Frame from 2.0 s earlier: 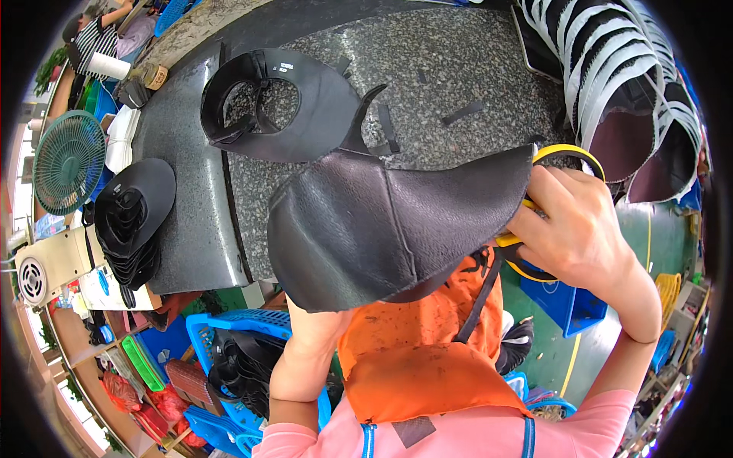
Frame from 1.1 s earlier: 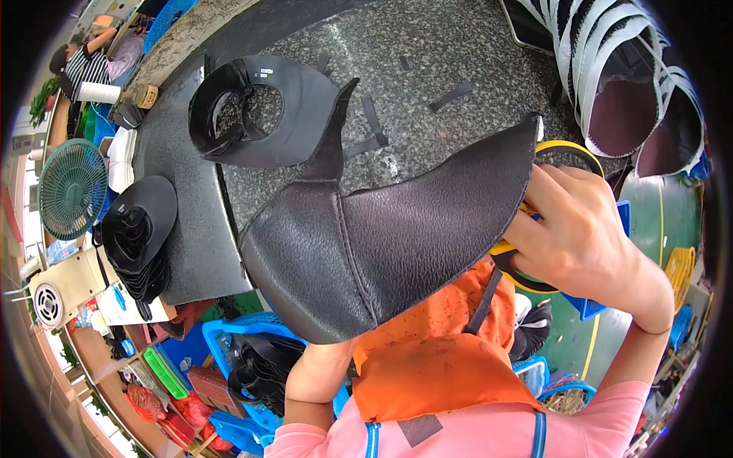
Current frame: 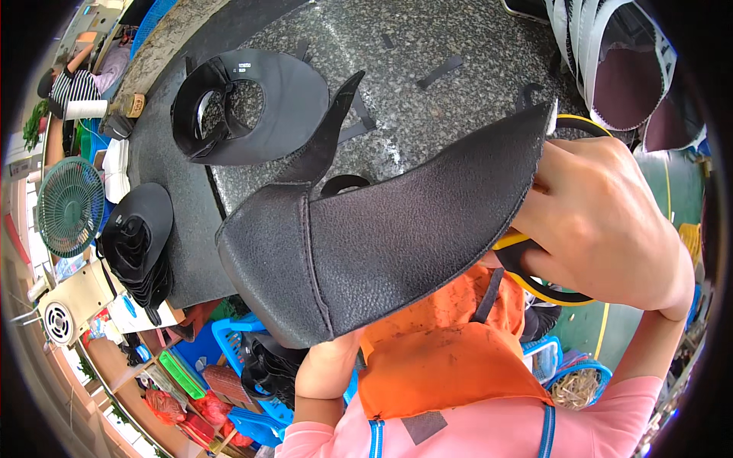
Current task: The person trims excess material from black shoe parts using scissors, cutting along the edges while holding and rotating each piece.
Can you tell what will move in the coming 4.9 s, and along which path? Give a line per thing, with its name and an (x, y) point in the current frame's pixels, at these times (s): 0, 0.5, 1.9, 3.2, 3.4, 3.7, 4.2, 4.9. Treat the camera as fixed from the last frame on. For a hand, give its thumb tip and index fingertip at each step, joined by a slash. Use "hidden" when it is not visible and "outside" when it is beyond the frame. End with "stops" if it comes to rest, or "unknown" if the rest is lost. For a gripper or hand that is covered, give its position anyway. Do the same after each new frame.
yellow-handled scissors: (513, 235) (501, 197) (486, 235) (416, 172) (389, 183) (416, 198) (449, 203) (465, 210)
black leather shoe upper: (361, 240) (351, 225) (358, 211) (137, 222) stops
black leather shoe upper: (249, 108) (249, 108) (249, 108) (322, 148) (352, 158) (341, 204) (348, 216) (352, 236)
left hand: (281, 261)/(285, 225) (300, 272)/(312, 215) (281, 252)/(292, 207) (266, 121)/(272, 113) (285, 153)/(294, 147) (316, 233)/(321, 200) (334, 249)/(325, 189) (337, 261)/(317, 201)
right hand: (540, 239)/(526, 210) (513, 230)/(497, 202) (469, 242)/(443, 186) (424, 230)/(414, 158) (398, 230)/(385, 163) (443, 231)/(419, 167) (491, 222)/(443, 170) (498, 232)/(463, 172)

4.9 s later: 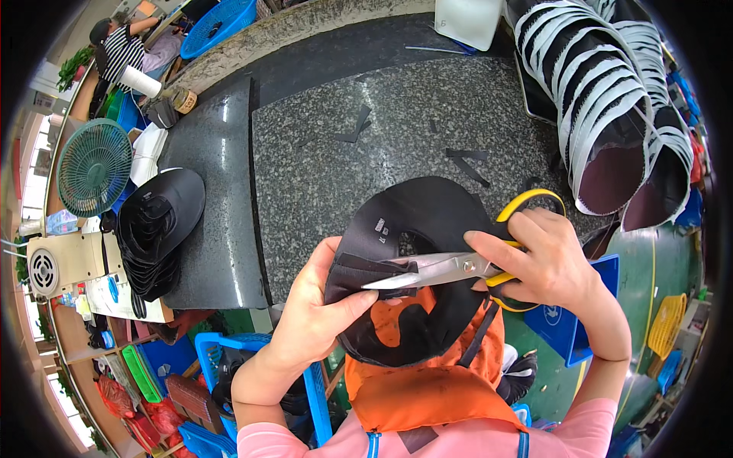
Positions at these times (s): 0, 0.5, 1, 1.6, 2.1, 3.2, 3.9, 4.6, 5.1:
yellow-handled scissors: (471, 267) (475, 270) (486, 258) (493, 299) (499, 285) (513, 314) (515, 318) (503, 292) (430, 230)
black leather shoe upper: (410, 266) (421, 279) (429, 292) (417, 332) (421, 295) (432, 327) (436, 330) (438, 319) (389, 231)
left hand: (376, 289)/(368, 241) (400, 301)/(392, 246) (396, 281)/(400, 254) (421, 279)/(429, 283) (392, 251)/(401, 247) (402, 285)/(413, 272) (418, 302)/(422, 280) (409, 248)/(422, 259) (377, 263)/(309, 231)
right hand: (491, 287)/(475, 239) (497, 289)/(477, 241) (501, 286)/(486, 238) (528, 278)/(497, 269) (529, 290)/(507, 254) (541, 306)/(514, 279) (541, 310)/(514, 286) (529, 294)/(502, 265) (451, 254)/(438, 211)

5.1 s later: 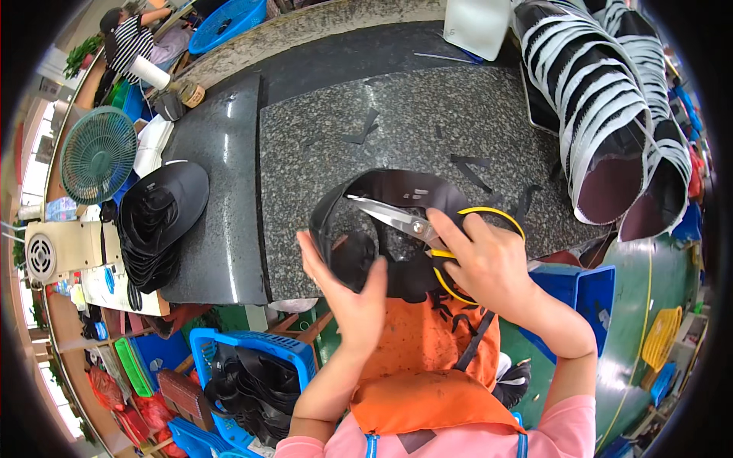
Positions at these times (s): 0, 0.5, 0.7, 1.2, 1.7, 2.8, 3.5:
yellow-handled scissors: (429, 232) (439, 261) (440, 269) (443, 271) (467, 269) (461, 266) (448, 270)
black leather shoe upper: (389, 232) (386, 237) (388, 235) (401, 233) (395, 239) (392, 252) (376, 255)
left hand: (376, 264)/(311, 230) (347, 256)/(353, 236) (349, 262)/(355, 242) (368, 267)/(376, 240) (369, 269)/(361, 238) (351, 279)/(347, 254) (345, 279)/(350, 254)
right hand: (449, 257)/(438, 214) (444, 296)/(448, 252) (448, 299)/(450, 257) (467, 298)/(455, 252) (495, 297)/(477, 247) (503, 279)/(487, 238) (491, 277)/(475, 245)

